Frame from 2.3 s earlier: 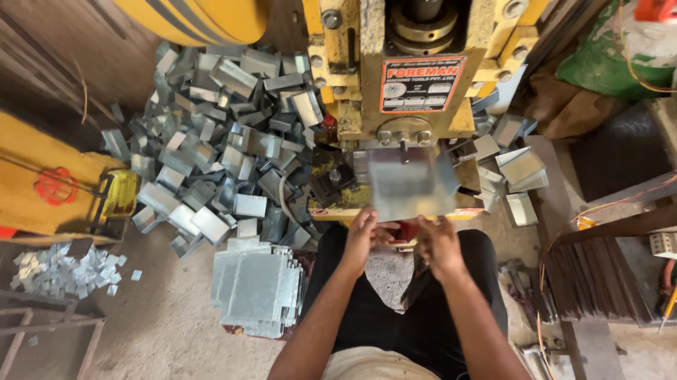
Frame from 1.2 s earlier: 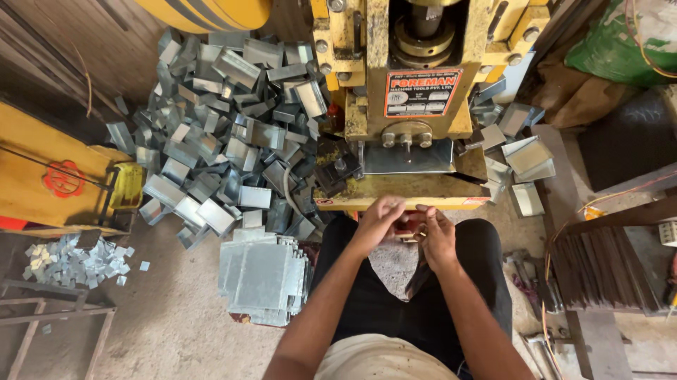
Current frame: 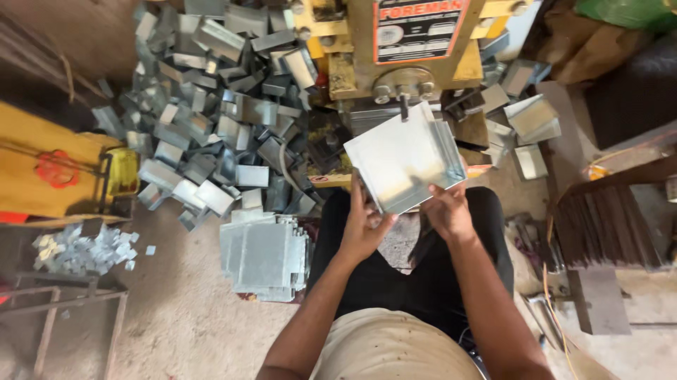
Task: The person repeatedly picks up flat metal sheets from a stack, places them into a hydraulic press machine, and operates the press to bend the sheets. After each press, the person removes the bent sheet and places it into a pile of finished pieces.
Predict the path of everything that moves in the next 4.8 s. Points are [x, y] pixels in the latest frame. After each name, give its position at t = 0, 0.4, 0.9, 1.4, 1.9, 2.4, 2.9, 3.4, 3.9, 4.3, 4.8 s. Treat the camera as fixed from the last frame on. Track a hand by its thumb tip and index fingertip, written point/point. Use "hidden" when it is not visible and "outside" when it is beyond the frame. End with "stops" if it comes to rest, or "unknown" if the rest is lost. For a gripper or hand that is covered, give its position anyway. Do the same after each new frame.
notched galvanized metal sheet: [404, 160] [402, 172] [391, 167] [397, 147] [397, 134] [400, 128] [399, 167] [431, 173] [587, 100] [526, 110] hidden
notched galvanized metal sheet: [263, 256] [263, 256] [263, 256] [263, 256] [263, 256] [263, 256] [263, 256] [263, 256] [251, 253] [254, 214] [400, 168]
left hand: [395, 217]/[353, 171] [380, 222]/[348, 178] [371, 221]/[338, 178] [374, 185]/[353, 154] [365, 166]/[352, 142] [382, 166]/[348, 133] [352, 213]/[352, 200] [251, 282]/[223, 285] [239, 273]/[231, 285] [228, 244]/[225, 244] [359, 183]/[358, 172]
right hand: [428, 190]/[442, 156] [419, 199]/[424, 173] [413, 204]/[433, 168] [415, 182]/[438, 154] [420, 163]/[436, 135] [419, 156]/[451, 128] [442, 181]/[443, 175] [483, 199]/[474, 189] [586, 168]/[575, 151] [496, 182]/[487, 178] [444, 198]/[443, 182]

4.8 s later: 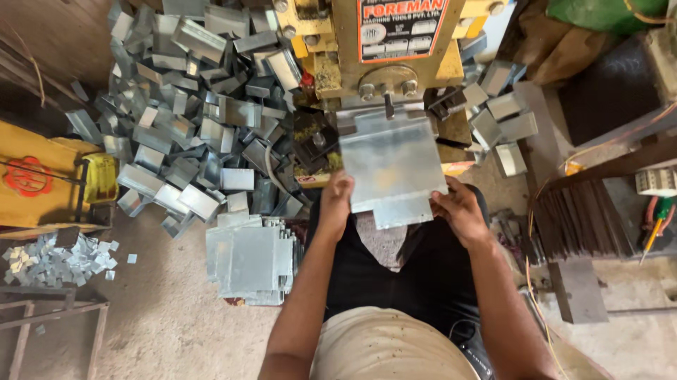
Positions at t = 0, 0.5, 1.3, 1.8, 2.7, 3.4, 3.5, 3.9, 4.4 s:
notched galvanized metal sheet: [391, 167] [392, 151] [396, 142] [415, 153] [387, 147] [413, 144] [409, 150] [387, 141] [390, 121]
left hand: [352, 182]/[350, 172] [352, 177]/[359, 171] [328, 165]/[363, 161] [386, 185]/[376, 165] [344, 175]/[354, 173] [361, 178]/[379, 173] [368, 178]/[382, 174] [358, 173]/[354, 157] [377, 187]/[380, 184]
right hand: [435, 195]/[434, 179] [433, 178]/[443, 154] [445, 132]/[436, 132] [448, 210]/[436, 208] [463, 157]/[431, 159] [452, 157]/[446, 149] [435, 173]/[428, 160] [405, 176]/[396, 179] [413, 172]/[403, 169]

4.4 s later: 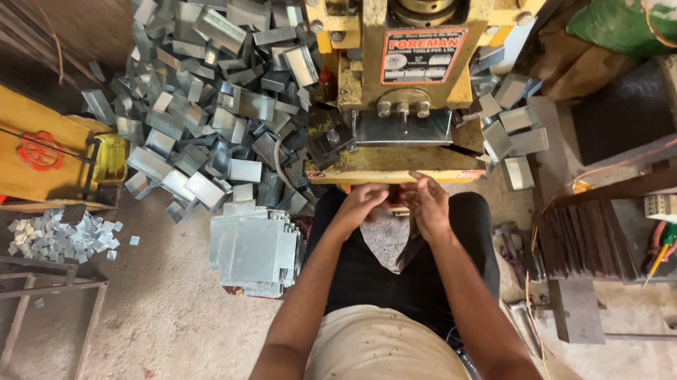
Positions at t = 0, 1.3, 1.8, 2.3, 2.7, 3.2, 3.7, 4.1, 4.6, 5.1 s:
notched galvanized metal sheet: [403, 127] [399, 135] [401, 136] [401, 154] [431, 198] [549, 70] hidden hidden hidden hidden
notched galvanized metal sheet: [253, 250] [253, 250] [253, 250] [253, 250] [253, 250] [250, 263] [240, 243] [346, 195] [410, 158] [409, 153]
left hand: [385, 191]/[387, 188] [369, 163]/[357, 138] [372, 161]/[348, 151] [373, 191]/[353, 158] [296, 219]/[285, 206] [248, 275]/[220, 288] [228, 261]/[215, 266] [298, 211]/[292, 201] [365, 182]/[368, 174] [354, 169]/[368, 178]
right hand: [422, 179]/[411, 175] [417, 163]/[440, 131] [420, 161]/[448, 135] [446, 168]/[445, 159] [480, 209]/[481, 200] [495, 165]/[482, 158] [465, 184]/[453, 179] [428, 214]/[411, 206] [446, 193]/[446, 179] [460, 174]/[453, 159]

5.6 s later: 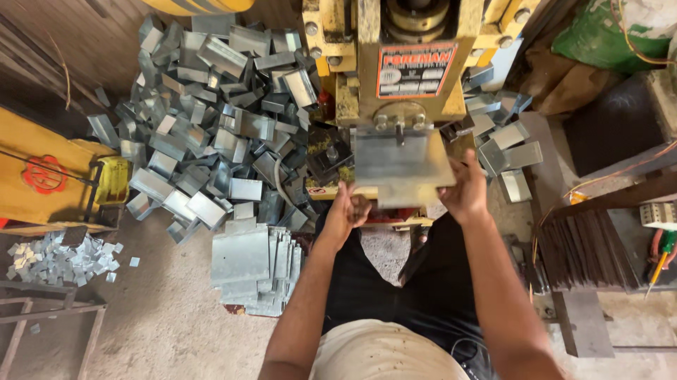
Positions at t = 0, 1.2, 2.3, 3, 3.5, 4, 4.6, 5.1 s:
notched galvanized metal sheet: [402, 165] [393, 171] [408, 166] [390, 164] [391, 166] [398, 153] [395, 201] [396, 158]
left hand: [338, 184]/[368, 187] [354, 194]/[361, 191] [371, 197]/[376, 189] [360, 189]/[361, 177] [388, 222]/[398, 226] [404, 170]/[407, 186] [323, 192]/[364, 197] [374, 197]/[355, 171]
right hand: [463, 156]/[440, 157] [460, 184]/[431, 186] [426, 200]/[428, 184] [409, 196]/[402, 199] [411, 198]/[407, 198] [450, 195]/[422, 199] [462, 185]/[435, 174] [417, 189]/[440, 169]

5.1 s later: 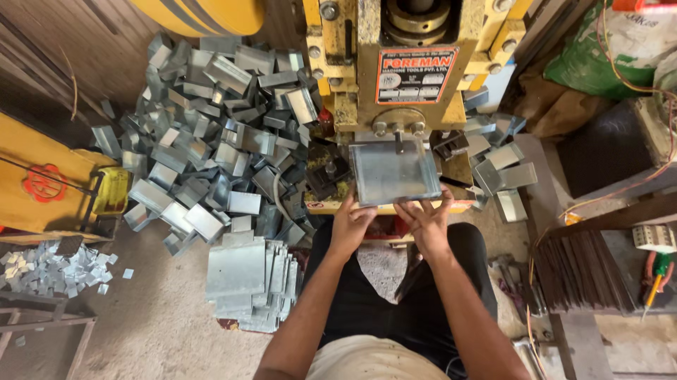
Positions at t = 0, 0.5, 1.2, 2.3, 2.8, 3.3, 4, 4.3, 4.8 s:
notched galvanized metal sheet: [395, 172] [391, 168] [394, 164] [514, 115] hidden hidden hidden hidden hidden
notched galvanized metal sheet: [236, 270] [236, 270] [236, 270] [236, 270] [236, 270] [239, 267] [244, 276] [249, 275] [239, 274]
left hand: [373, 209]/[355, 184] [359, 196]/[351, 175] [361, 192]/[343, 178] [270, 271]/[243, 259] [274, 294]/[256, 279] [244, 262]/[202, 260] [258, 284]/[222, 273] [264, 282]/[228, 276] [222, 276]/[218, 277]
right hand: [414, 203]/[437, 184] [416, 195]/[431, 179] [418, 191]/[447, 176] [529, 194]/[510, 180] [448, 213]/[433, 205] [451, 226]/[436, 220] [353, 232]/[345, 233] [350, 235]/[344, 237] [365, 247]/[361, 247]

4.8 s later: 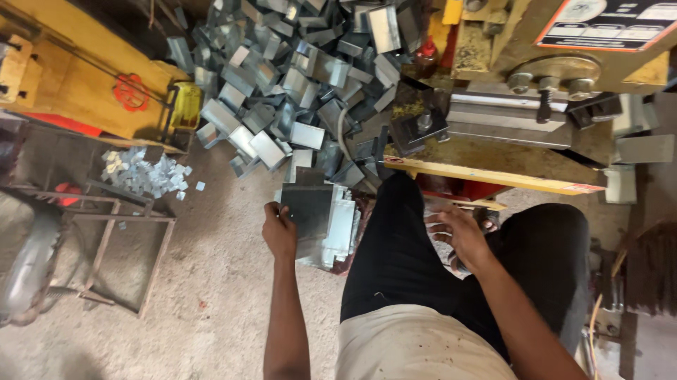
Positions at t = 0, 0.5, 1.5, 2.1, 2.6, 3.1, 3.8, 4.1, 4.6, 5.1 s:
notched galvanized metal sheet: [306, 214] [466, 175] [502, 144] [501, 132] [510, 161] [503, 147] [527, 130] [528, 146] [496, 136] [494, 135]
left hand: [284, 209]/[279, 209] [418, 168]/[411, 153] [434, 153]/[447, 160] [425, 148]/[462, 152] [468, 170]/[466, 155] [450, 165]/[453, 170] [430, 154]/[460, 162] [464, 163]/[485, 171] [450, 163]/[454, 158] [464, 181]/[469, 192]
right hand: [443, 213]/[436, 211] [506, 226]/[503, 208] [551, 186]/[555, 166] [572, 150]/[558, 141] [559, 233]/[546, 229] [583, 180]/[544, 173] [617, 166]/[553, 157] [583, 166]/[575, 164] [503, 178]/[481, 183] [499, 175]/[481, 181]

